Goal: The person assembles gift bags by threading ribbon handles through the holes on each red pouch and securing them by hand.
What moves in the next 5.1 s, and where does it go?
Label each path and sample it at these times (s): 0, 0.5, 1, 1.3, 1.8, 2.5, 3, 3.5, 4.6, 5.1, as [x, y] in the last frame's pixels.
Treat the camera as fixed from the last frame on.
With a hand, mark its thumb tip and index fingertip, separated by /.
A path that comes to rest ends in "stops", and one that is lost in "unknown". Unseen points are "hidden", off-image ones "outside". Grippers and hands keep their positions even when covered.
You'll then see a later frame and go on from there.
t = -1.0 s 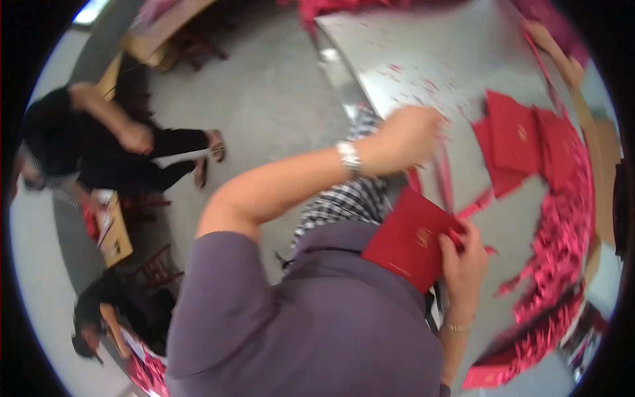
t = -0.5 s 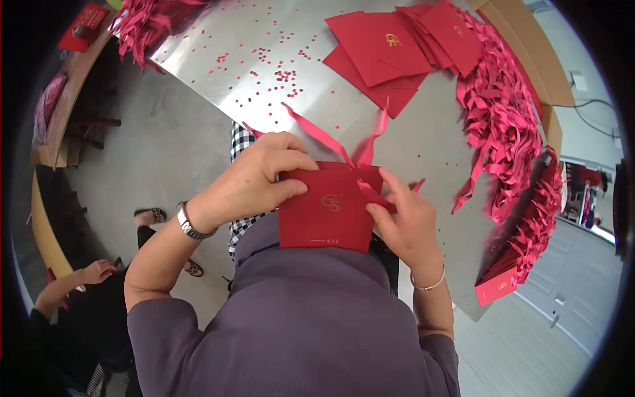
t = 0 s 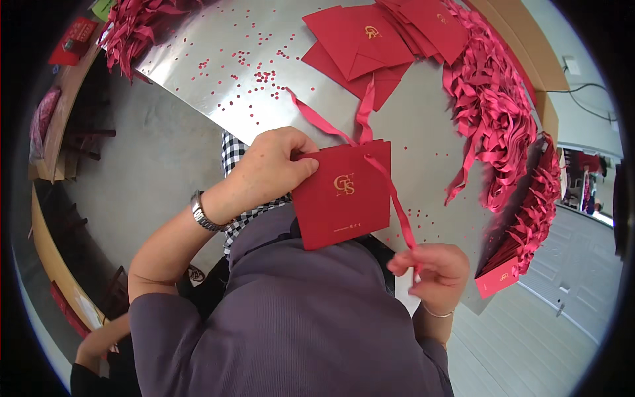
red gift bag with gold logo: [342, 195] [327, 202] [322, 204] [320, 204] [320, 210] [346, 173] [349, 179] [346, 180] [344, 174] [343, 174]
pink ribbon handle: [399, 210] [373, 170] [373, 168] [372, 169] [346, 157] [350, 166] [368, 159] [357, 203] [313, 160] [318, 157]
left hand: [311, 164]/[308, 159] [312, 176]/[312, 169] [313, 175]/[311, 169] [306, 178]/[309, 168] [308, 178]/[316, 166] [299, 176]/[307, 177] [300, 172]/[305, 170] [297, 172]/[300, 171] [262, 135]/[264, 128] [280, 171]/[297, 157]
right hand: [398, 292]/[404, 251] [331, 184]/[342, 183] [331, 180]/[337, 174] [328, 180]/[335, 181] [327, 176]/[337, 182] [311, 187]/[324, 186] [336, 209]/[354, 190] [356, 220]/[371, 191] [343, 215]/[360, 172] [344, 212]/[355, 175]

